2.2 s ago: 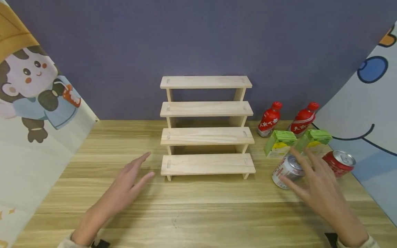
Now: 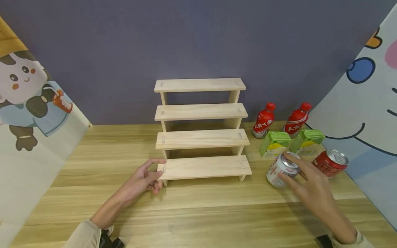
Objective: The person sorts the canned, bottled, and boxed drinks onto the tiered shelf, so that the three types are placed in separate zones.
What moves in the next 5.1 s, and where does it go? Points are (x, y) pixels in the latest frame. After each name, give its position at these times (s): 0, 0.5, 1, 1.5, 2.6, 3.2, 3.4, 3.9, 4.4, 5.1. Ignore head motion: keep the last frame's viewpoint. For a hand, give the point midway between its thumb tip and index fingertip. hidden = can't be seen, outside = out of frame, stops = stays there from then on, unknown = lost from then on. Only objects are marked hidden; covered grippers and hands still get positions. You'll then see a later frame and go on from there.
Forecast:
silver Diet Coke can: (282, 169) (277, 156) (264, 140) (249, 122) (219, 90) (197, 74) (191, 70) (183, 67) stops
right hand: (285, 167) (280, 154) (267, 139) (250, 120) (217, 82) (192, 63) (186, 57) (177, 52) (176, 50) (179, 52)

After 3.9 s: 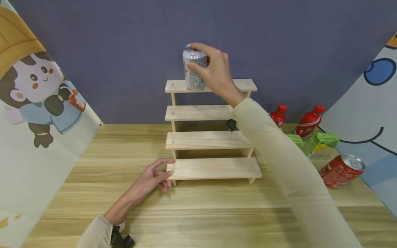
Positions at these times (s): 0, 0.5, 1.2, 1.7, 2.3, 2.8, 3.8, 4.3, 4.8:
right hand: (189, 53) (188, 51) (191, 53) (200, 57) (210, 66) (218, 74) (237, 95) (248, 107) (264, 125)

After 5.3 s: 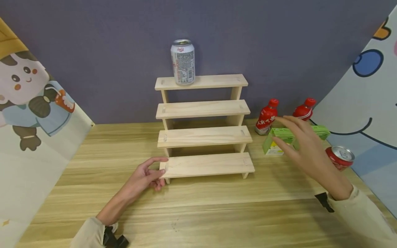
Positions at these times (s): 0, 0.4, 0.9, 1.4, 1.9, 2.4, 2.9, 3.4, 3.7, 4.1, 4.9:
red Coca-Cola can: (338, 158) (338, 158) (338, 158) (338, 158) (338, 158) (326, 163) (325, 162) (324, 160) (323, 158) (323, 155) (332, 153)
right hand: (278, 131) (291, 140) (316, 146) (325, 148) (338, 155) (336, 157) (337, 158) (337, 159) (336, 157) (335, 154) (337, 150)

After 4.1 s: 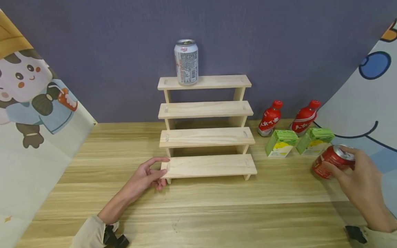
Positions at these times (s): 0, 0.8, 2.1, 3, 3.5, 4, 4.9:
red Coca-Cola can: (332, 162) (336, 158) (315, 131) (295, 112) (283, 98) (269, 81) (243, 64)
right hand: (339, 157) (342, 154) (318, 129) (297, 108) (284, 91) (269, 72) (241, 51)

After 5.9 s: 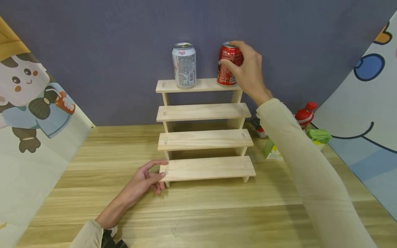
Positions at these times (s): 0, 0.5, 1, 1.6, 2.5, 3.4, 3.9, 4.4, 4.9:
right hand: (226, 49) (226, 49) (230, 49) (241, 58) (253, 70) (269, 101) (274, 122) (275, 133) (282, 139)

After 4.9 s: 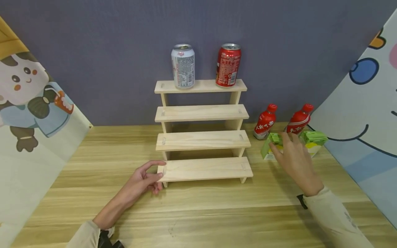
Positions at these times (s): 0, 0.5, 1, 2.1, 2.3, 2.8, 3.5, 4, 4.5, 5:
green juice carton: (273, 146) (274, 147) (276, 146) (275, 145) (275, 143) (274, 138) (273, 131) (269, 126) (255, 120) (234, 112)
right hand: (279, 140) (279, 141) (279, 140) (278, 139) (278, 137) (279, 132) (277, 125) (270, 118) (257, 111) (235, 102)

